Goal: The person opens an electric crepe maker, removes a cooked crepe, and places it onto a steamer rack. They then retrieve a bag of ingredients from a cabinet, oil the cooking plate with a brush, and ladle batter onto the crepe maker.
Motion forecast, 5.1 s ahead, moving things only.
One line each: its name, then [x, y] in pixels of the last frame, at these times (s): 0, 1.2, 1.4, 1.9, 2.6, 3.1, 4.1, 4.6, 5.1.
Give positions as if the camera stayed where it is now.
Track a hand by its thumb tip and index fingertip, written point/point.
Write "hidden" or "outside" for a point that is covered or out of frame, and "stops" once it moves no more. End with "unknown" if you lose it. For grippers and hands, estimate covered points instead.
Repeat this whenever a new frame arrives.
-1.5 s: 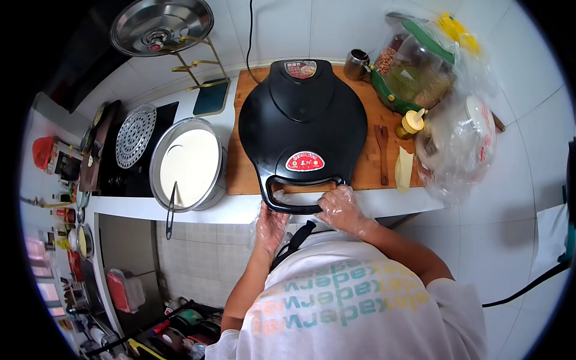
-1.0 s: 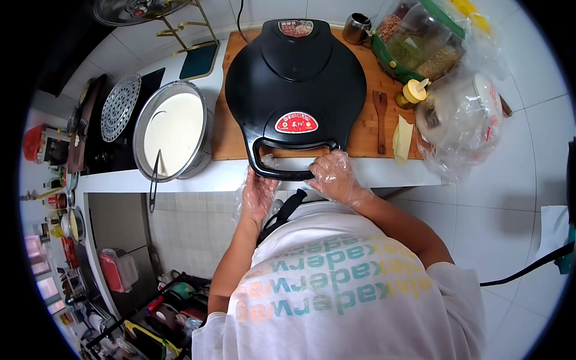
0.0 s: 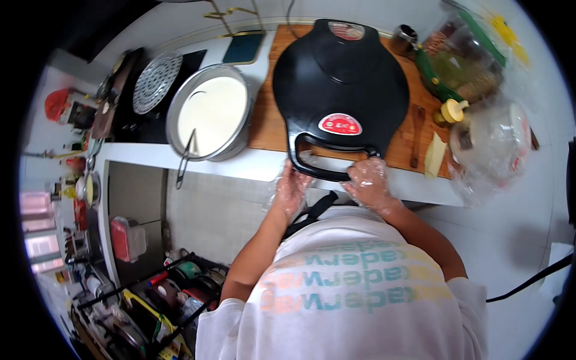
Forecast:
black crepe maker lid: [341, 89] [341, 89] [340, 90] [329, 90] stops
left hand: [288, 159]/[298, 164] [287, 157]/[300, 157] [283, 159]/[296, 159] [280, 164]/[293, 164] [280, 164]/[292, 167] [279, 163]/[292, 167] [275, 165]/[289, 165] stops
right hand: [346, 186]/[351, 175] [347, 185]/[352, 174] [344, 184]/[348, 175] [343, 187]/[347, 178] [341, 191]/[349, 181] [340, 189]/[348, 179] [334, 191]/[342, 184] stops

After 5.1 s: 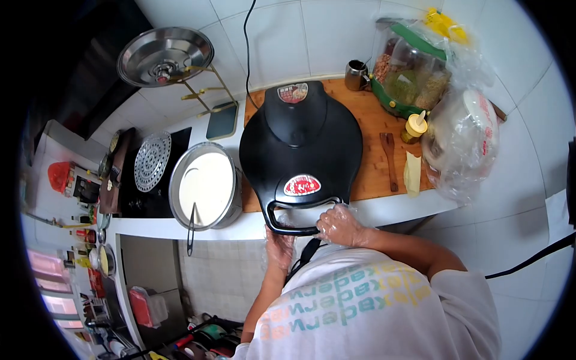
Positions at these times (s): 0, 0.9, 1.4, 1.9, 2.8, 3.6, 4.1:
black crepe maker lid: [301, 148] hidden hidden [288, 91] stops
wooden spatula: [390, 159] [390, 159] [390, 159] [390, 159] [391, 158] [364, 142] [354, 143]

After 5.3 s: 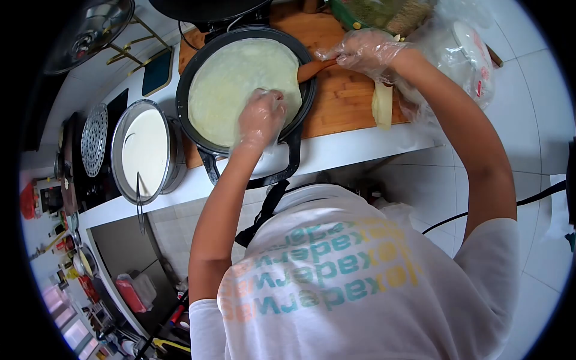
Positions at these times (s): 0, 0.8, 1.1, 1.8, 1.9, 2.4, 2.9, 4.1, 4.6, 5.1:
wooden spatula: [322, 65] [325, 77] [318, 72] [300, 60] [308, 23] [284, 84] [304, 81] [270, 94] [244, 130] [332, 72]
thin pale crepe: [241, 88] [234, 88] [240, 88] [245, 64] [257, 28] [227, 95] [245, 95] stops
left hand: [282, 105]/[278, 99] [274, 65]/[266, 67] [298, 79]/[287, 78] [248, 150]/[245, 148] [245, 152]/[243, 149] [229, 152]/[226, 149] [247, 112]/[232, 92] [182, 194]/[186, 195] [203, 192]/[197, 189] [217, 179]/[203, 172]
right hand: [343, 62]/[333, 55] [346, 71]/[339, 67] [296, 85]/[299, 82] [298, 53]/[298, 51] [302, 28]/[305, 28] [321, 95]/[312, 84] [331, 104]/[330, 95] [285, 109]/[284, 95] [261, 135]/[258, 124] [330, 83]/[330, 74]

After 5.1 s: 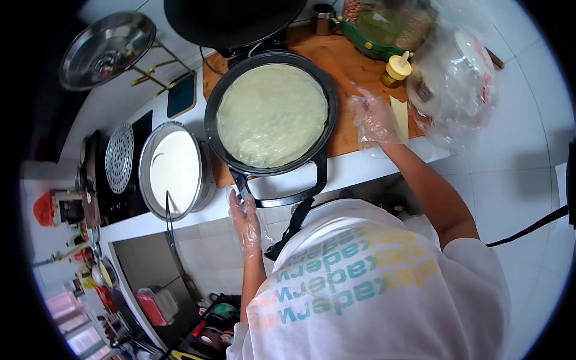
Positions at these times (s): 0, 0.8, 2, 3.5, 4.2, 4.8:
black crepe maker lid: [234, 18] [234, 18] outside [267, 108] stops
wooden spatula: [351, 94] [365, 98] [360, 100] stops
pale yellow tissue: [400, 118] [400, 118] [400, 118] [400, 118] [397, 119] [387, 111]
left hand: [249, 197]/[235, 191] [260, 196]/[264, 196] [256, 194]/[258, 196] [222, 205]/[252, 193] [248, 203]/[252, 197] [265, 190]/[266, 191]
right hand: [351, 104]/[349, 95] [371, 101]/[370, 86] outside [315, 199]/[310, 188] [398, 120]/[408, 116] [392, 136]/[388, 108]

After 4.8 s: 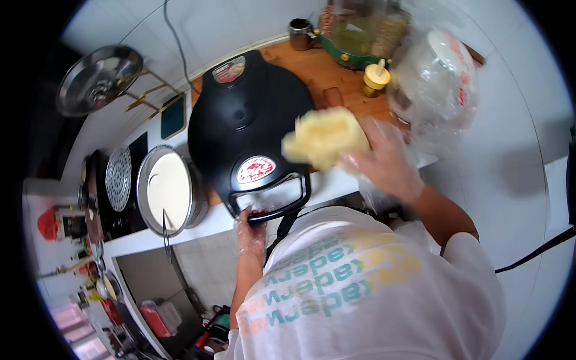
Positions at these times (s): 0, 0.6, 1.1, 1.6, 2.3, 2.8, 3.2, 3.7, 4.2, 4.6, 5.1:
pale yellow tissue: [325, 138] [310, 359] hidden hidden hidden hidden hidden [361, 118] [369, 124] stops
left hand: [249, 207]/[251, 208] [253, 199]/[255, 201] [252, 199]/[256, 201] [248, 201]/[255, 200] [250, 200]/[257, 198] [248, 203]/[252, 203] [252, 203]/[252, 197] [250, 203]/[254, 204] [254, 202]/[260, 204] [247, 211]/[257, 211] [234, 268]/[242, 269]
right hand: [342, 158]/[338, 130] outside [299, 343]/[270, 342] unknown

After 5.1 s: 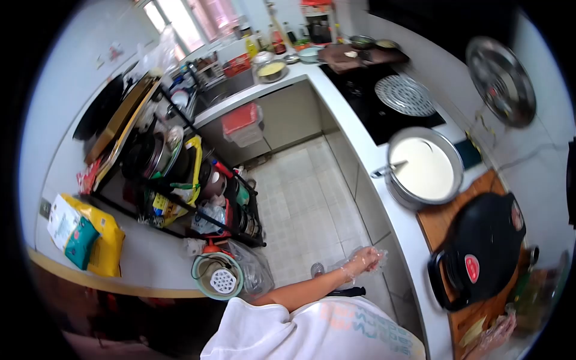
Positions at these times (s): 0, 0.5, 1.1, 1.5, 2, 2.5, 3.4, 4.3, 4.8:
clear bag of white round items: hidden [174, 138] [174, 138] [174, 138] [174, 138] [176, 142] [178, 129] [203, 107] [233, 73]
left hand: [382, 253]/[376, 258] [272, 195]/[270, 200] [234, 148]/[234, 151] [193, 139]/[192, 142] [165, 141]/[166, 143] [180, 136]/[177, 144] [171, 124]/[170, 131] [194, 101]/[193, 104] [228, 70]/[231, 73]
right hand: [506, 319]/[510, 313] [402, 180]/[402, 176] [316, 82]/[314, 82] [262, 77]/[262, 78] [187, 107]/[185, 106] [170, 132]/[171, 129] [176, 115]/[173, 117] [202, 96]/[204, 100] [232, 63]/[234, 67]

